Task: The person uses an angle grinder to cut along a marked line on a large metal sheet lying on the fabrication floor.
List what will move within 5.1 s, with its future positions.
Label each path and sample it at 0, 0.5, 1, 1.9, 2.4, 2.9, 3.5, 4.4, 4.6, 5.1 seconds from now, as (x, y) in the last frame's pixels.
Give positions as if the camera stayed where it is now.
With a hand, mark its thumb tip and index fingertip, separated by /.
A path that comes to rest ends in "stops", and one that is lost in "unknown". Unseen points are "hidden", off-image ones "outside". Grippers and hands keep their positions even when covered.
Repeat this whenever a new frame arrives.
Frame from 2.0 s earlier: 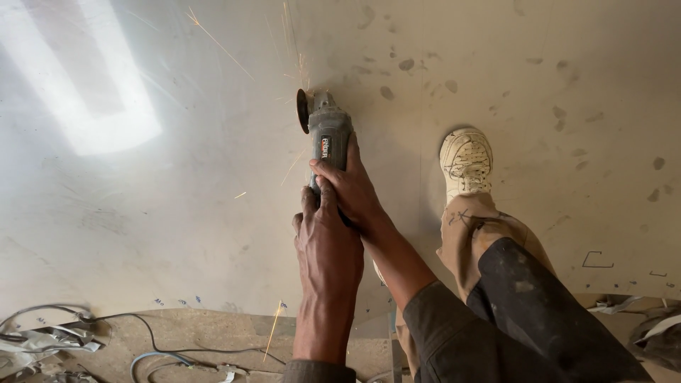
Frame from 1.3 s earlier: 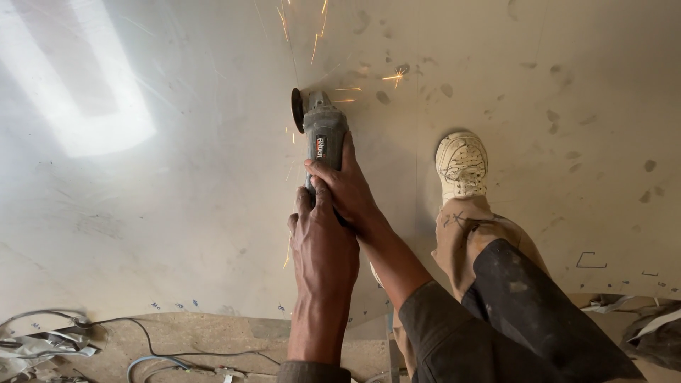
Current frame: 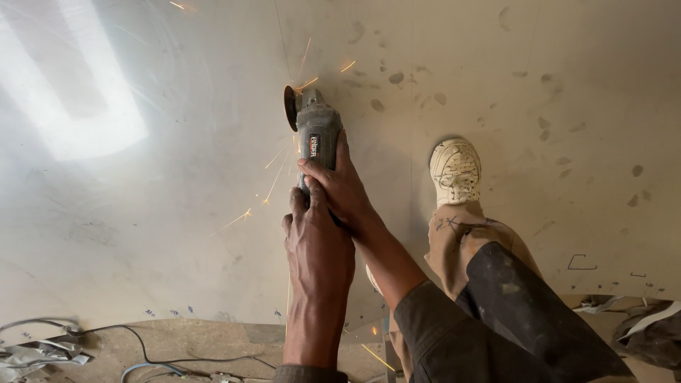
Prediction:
gray angle grinder: (317, 138) (315, 135) (315, 126) (315, 114) (314, 107) (314, 99) (312, 90) (311, 79) (310, 75) (309, 68)
left hand: (333, 230)/(309, 183) (330, 226)/(307, 178) (330, 220)/(306, 170) (333, 210)/(306, 161) (331, 204)/(305, 153) (332, 196)/(305, 147) (328, 190)/(303, 140) (326, 180)/(301, 130) (326, 177)/(300, 127) (328, 173)/(299, 121)

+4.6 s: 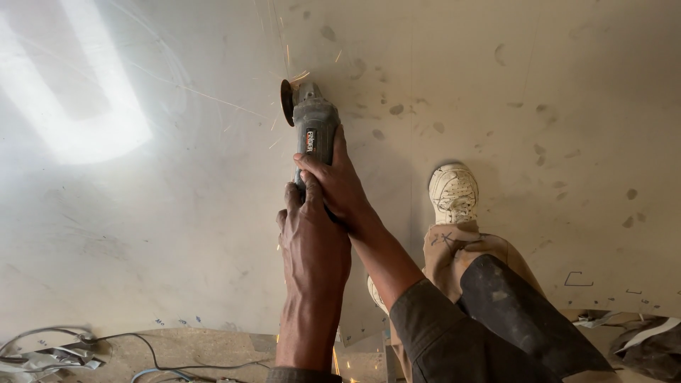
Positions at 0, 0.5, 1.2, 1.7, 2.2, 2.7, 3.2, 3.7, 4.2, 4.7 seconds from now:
gray angle grinder: (314, 134) (314, 128) (313, 116) (313, 109) (313, 103) (311, 97) (308, 112) (287, 95) (284, 91) (288, 74)
left hand: (328, 227)/(305, 179) (330, 223)/(304, 174) (327, 212)/(303, 162) (329, 206)/(302, 155) (329, 202)/(302, 150) (329, 195)/(301, 145) (322, 215)/(295, 153) (348, 213)/(282, 149) (339, 207)/(274, 141) (335, 189)/(275, 131)
right hand: (288, 157)/(335, 125) (287, 150)/(333, 120) (286, 140)/(333, 116) (285, 135)/(332, 114) (283, 130)/(331, 112) (282, 125)/(330, 110) (264, 133)/(325, 108) (215, 121)/(302, 83) (216, 107)/(299, 80) (206, 79)/(292, 67)

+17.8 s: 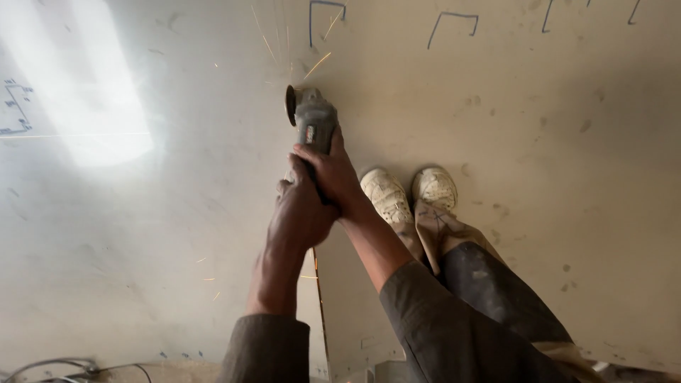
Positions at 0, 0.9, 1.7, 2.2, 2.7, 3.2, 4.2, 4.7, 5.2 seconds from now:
gray angle grinder: (314, 129) (310, 120) (309, 108) (308, 103) (307, 96) (303, 94) (307, 66) (308, 58) (306, 48)
left hand: (334, 216)/(293, 164) (330, 205)/(285, 153) (329, 197)/(284, 142) (329, 193)/(282, 138) (328, 185)/(282, 133) (328, 181)/(278, 125) (328, 161)/(279, 110) (328, 155)/(280, 104) (328, 147)/(280, 95)
right hand: (269, 142)/(322, 120) (264, 134)/(320, 111) (265, 124)/(318, 103) (264, 117)/(317, 98) (261, 109)/(314, 92) (251, 94)/(310, 78) (252, 66)/(314, 59) (256, 57)/(318, 51) (256, 47)/(318, 43)

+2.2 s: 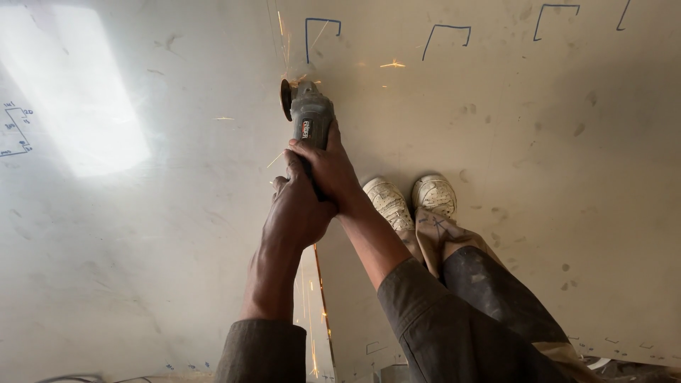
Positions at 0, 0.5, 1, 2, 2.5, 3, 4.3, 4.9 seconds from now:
gray angle grinder: (310, 124) (309, 118) (304, 116) (307, 89) (308, 81) (306, 73) (307, 51) (307, 40)
left hand: (333, 211)/(285, 158) (331, 203)/(284, 152) (331, 198)/(280, 145) (331, 179)/(281, 130) (330, 174)/(282, 124) (330, 167)/(281, 116) (330, 151)/(277, 98) (330, 142)/(276, 88)
right hand: (268, 142)/(317, 118) (265, 135)/(315, 112) (255, 122)/(311, 99) (256, 96)/(313, 81) (259, 88)/(317, 74) (260, 78)/(318, 66) (260, 55)/(316, 48) (259, 40)/(318, 36)

